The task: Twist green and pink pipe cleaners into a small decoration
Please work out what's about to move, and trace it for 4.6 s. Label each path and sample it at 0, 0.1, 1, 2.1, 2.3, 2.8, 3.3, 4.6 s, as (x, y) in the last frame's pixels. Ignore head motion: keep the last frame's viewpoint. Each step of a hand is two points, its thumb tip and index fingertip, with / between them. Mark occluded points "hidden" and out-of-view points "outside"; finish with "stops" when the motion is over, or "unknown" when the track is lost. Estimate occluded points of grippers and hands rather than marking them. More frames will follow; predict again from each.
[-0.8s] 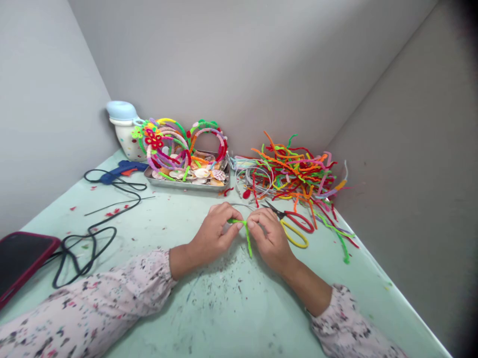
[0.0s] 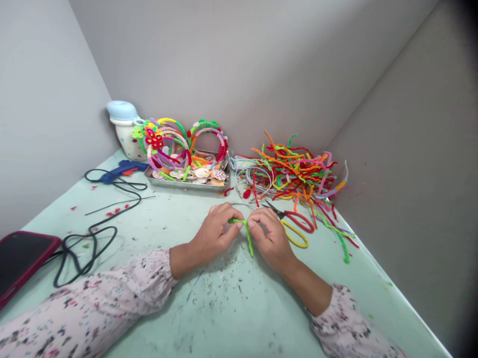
right hand: (251, 222)/(249, 227) (254, 221)/(249, 222) (249, 223)/(246, 227) (252, 221)/(248, 223) (252, 223)/(248, 215) (248, 223)/(245, 219) (247, 224)/(246, 220) (247, 224)/(247, 224)

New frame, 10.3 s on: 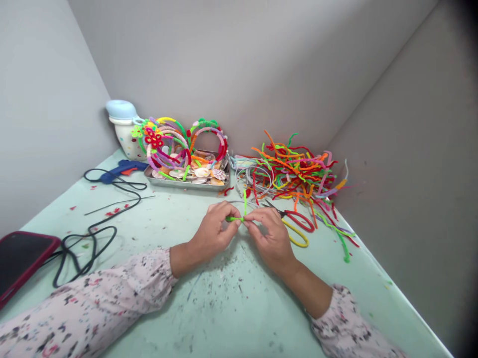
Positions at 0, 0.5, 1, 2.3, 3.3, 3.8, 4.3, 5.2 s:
right hand: (248, 222)/(245, 219) (248, 222)/(245, 219) (248, 222)/(245, 218) (249, 221)/(246, 218) (251, 221)/(246, 222) (251, 220)/(246, 225) (252, 219)/(248, 225) (252, 220)/(249, 228)

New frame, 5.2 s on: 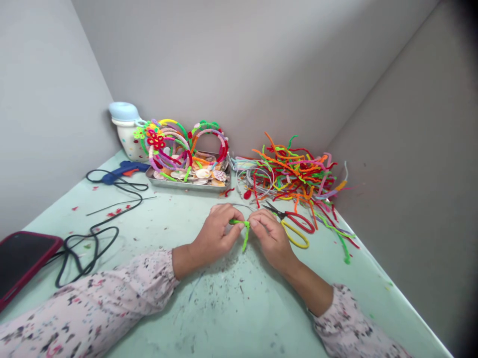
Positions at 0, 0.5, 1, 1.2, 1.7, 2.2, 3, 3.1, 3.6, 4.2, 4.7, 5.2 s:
right hand: (253, 221)/(250, 229) (253, 221)/(249, 228) (253, 225)/(249, 218) (251, 225)/(249, 220) (248, 224)/(249, 222) (248, 224)/(249, 222) (248, 225)/(248, 222) (248, 224)/(249, 223) (248, 224)/(249, 224) (251, 222)/(250, 226) (252, 221)/(251, 228) (250, 225)/(252, 218)

